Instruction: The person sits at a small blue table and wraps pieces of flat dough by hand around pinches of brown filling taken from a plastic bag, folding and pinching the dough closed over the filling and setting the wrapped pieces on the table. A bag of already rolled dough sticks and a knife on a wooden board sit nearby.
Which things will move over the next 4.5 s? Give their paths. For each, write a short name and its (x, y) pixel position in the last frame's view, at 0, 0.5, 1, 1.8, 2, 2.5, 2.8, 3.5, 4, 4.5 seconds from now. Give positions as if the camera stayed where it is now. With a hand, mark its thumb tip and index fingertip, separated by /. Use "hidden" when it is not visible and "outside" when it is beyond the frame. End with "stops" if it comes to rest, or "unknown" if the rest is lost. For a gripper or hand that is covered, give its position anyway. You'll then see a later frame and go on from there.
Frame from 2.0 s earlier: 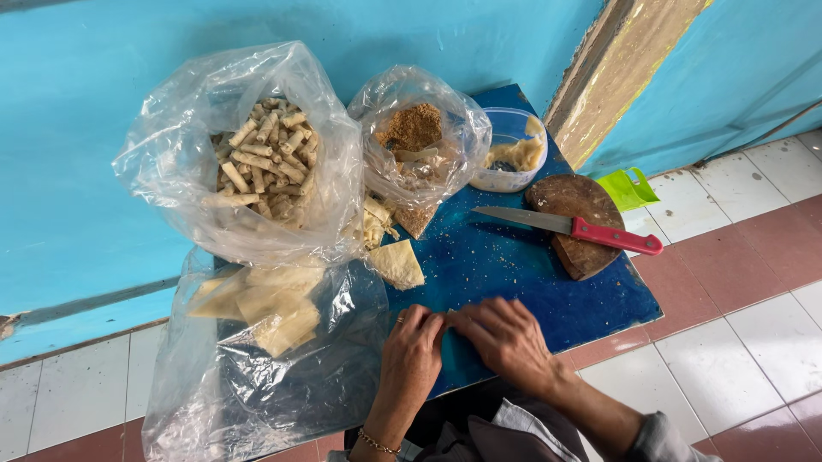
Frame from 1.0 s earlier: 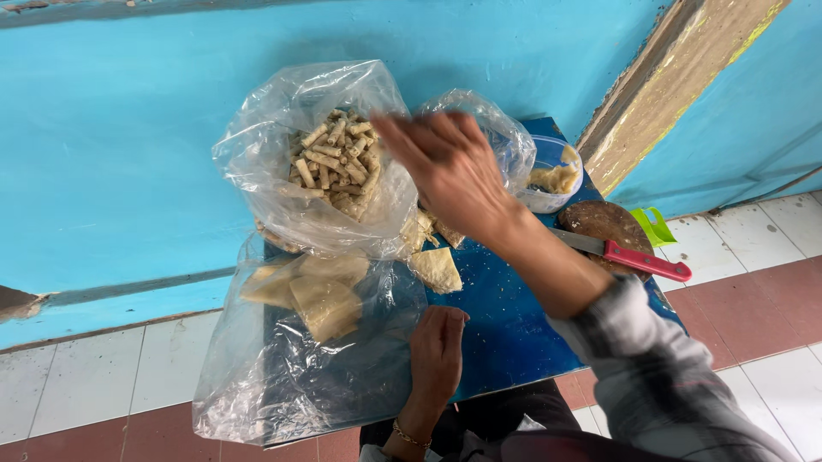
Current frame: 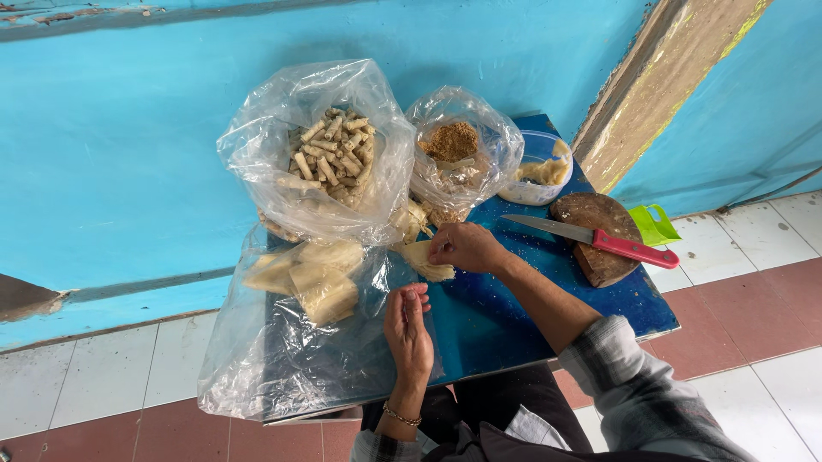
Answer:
thin square dough wrapper: hidden (417, 253) (423, 225) (488, 318) (485, 311) (469, 330) (466, 342) (472, 334) (495, 350) (473, 348)
left hand: (410, 291)/(427, 288) (457, 306)/(444, 278) (460, 307)/(442, 275) (471, 321)/(469, 316) (466, 312)/(463, 306) (458, 329)/(460, 324) (465, 342)/(462, 334) (480, 346)/(469, 333) (479, 356)/(472, 339) (460, 336)/(460, 332)
right hand: (433, 264)/(435, 257) (434, 256)/(422, 247) (429, 210)/(426, 206) (501, 316)/(481, 297) (493, 299)/(484, 283) (478, 334)/(474, 322) (480, 338)/(469, 341) (500, 347)/(489, 321) (494, 331)/(483, 332) (489, 329)/(494, 305)

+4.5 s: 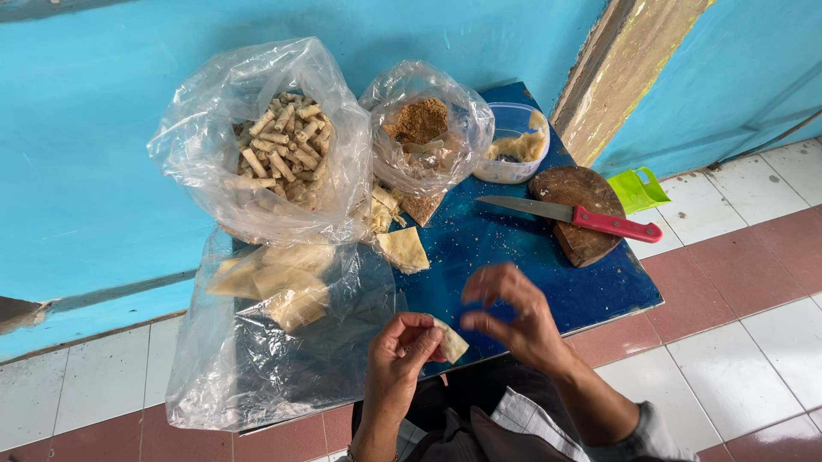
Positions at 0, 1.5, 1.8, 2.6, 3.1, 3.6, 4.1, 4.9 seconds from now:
thin square dough wrapper: (450, 341) (446, 354) (444, 351) (450, 357) (473, 358) (464, 354) (449, 346) (447, 349)
left hand: (435, 330)/(436, 326) (438, 351)/(434, 344) (433, 352)/(429, 338) (439, 354)/(436, 341) (453, 362)/(449, 346) (445, 348)/(449, 347) (435, 344)/(442, 342) (439, 350)/(443, 346)
right hand: (462, 324)/(465, 298) (457, 364)/(453, 353) (456, 368)/(453, 352) (461, 360)/(454, 355) (485, 331)/(472, 335) (482, 318)/(473, 321) (462, 345)/(465, 324) (461, 336)/(457, 337)

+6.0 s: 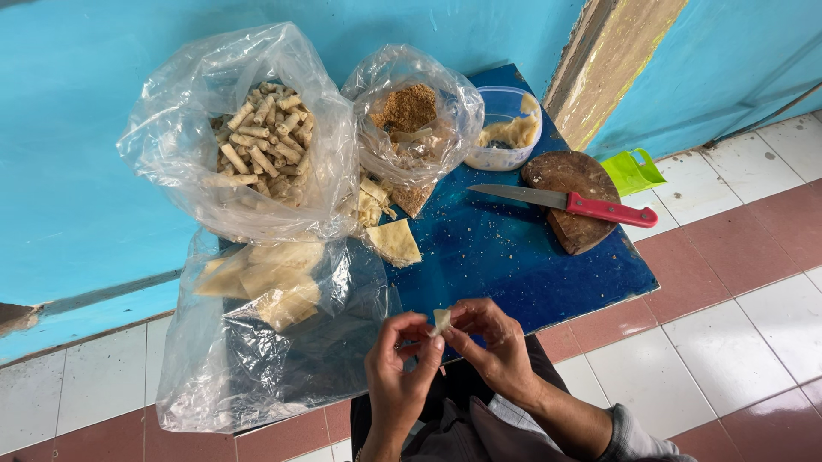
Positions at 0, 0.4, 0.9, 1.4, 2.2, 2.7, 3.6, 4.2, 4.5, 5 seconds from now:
thin square dough wrapper: (441, 323) (442, 324) (436, 326) (390, 325) (460, 326) (476, 266) (467, 292) stops
thin ragged-edged dough wrapper: hidden hidden (457, 320) (457, 302) (508, 290) (542, 280) (457, 285) (452, 287) (455, 288) (460, 286)
left hand: (437, 338)/(433, 330) (434, 336)/(433, 327) (408, 317)/(411, 311) (366, 320)/(368, 313) (422, 322)/(426, 316) (458, 290)/(457, 274) (447, 282)/(441, 259) (439, 290)/(432, 262) (441, 312)/(437, 297) (456, 319)/(458, 300)
right hand: (451, 334)/(453, 312) (447, 341)/(445, 313) (468, 309)/(468, 296) (464, 290)/(462, 284) (511, 300)/(516, 271) (553, 280)/(549, 263) (468, 275)/(461, 255) (467, 274)/(462, 259) (476, 284)/(485, 281) (493, 188)/(492, 145)

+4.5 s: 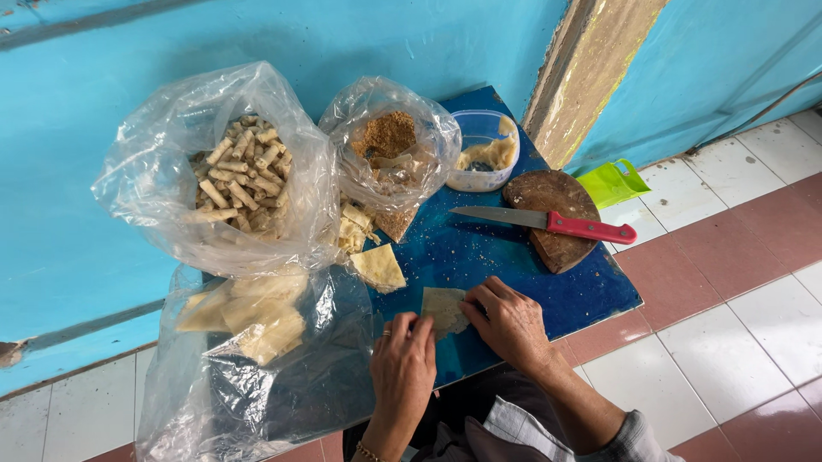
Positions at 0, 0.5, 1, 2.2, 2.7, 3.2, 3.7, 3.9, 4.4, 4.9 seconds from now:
thin ragged-edged dough wrapper: (443, 309) (447, 307) (447, 307) (441, 315) (434, 314) (444, 292) (441, 332) (444, 336) (449, 342) (451, 339)
left hand: (430, 334)/(426, 318) (445, 340)/(447, 321) (439, 349)/(447, 327) (422, 327)/(413, 316) (429, 352)/(430, 337) (426, 355)/(424, 345) (422, 354)/(424, 340) (422, 359)/(424, 340) (432, 364)/(434, 347) (431, 361)/(436, 344)
right hand: (465, 304)/(473, 300) (477, 208)/(474, 165) (483, 198)/(504, 174) (448, 329)/(433, 302) (439, 330)/(430, 304) (448, 281)/(446, 271) (456, 341)/(452, 332) (454, 358)/(446, 343) (482, 334)/(445, 319) (491, 198)/(502, 169)

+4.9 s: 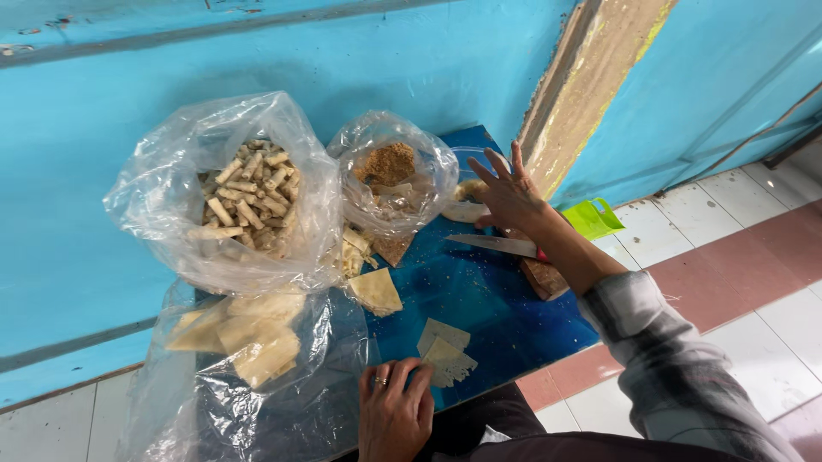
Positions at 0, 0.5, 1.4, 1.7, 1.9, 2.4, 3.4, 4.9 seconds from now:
small metal spoon: hidden hidden hidden hidden hidden hidden (402, 161) (454, 355)
left hand: (423, 386)/(428, 369) (428, 388)/(430, 371) (428, 383)/(430, 366) (428, 382)/(429, 367) (427, 383)/(429, 366) (428, 383)/(430, 365) (439, 386)/(440, 372) (433, 375)/(425, 344)
right hand: (481, 228)/(491, 202) (476, 231)/(492, 197) (472, 307)/(456, 299) (469, 354)/(434, 339) (473, 333)/(434, 324) (474, 316)/(434, 308) (402, 181)/(401, 181) (499, 363)/(478, 349)

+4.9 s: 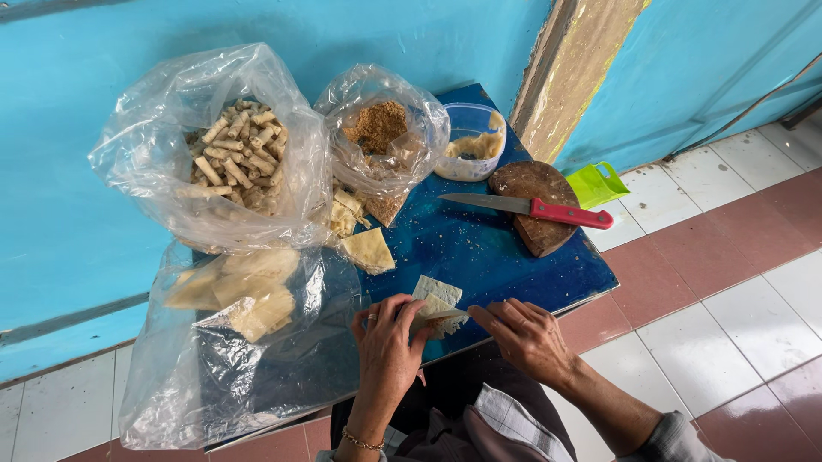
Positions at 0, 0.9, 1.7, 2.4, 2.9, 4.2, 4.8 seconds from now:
small metal spoon: (450, 314) (447, 215) hidden hidden hidden hidden hidden
left hand: (429, 335)/(421, 305) (411, 336)/(405, 324) (415, 338)/(410, 338) (431, 349)/(432, 332) (431, 333)/(427, 323) (433, 324)/(431, 321) (429, 317)/(421, 307)
right hand: (494, 322)/(473, 308) (491, 230)/(478, 213) (465, 324)/(470, 318) (451, 351)/(449, 331) (440, 327)/(436, 318) (445, 339)/(442, 316) (440, 324)/(440, 317)

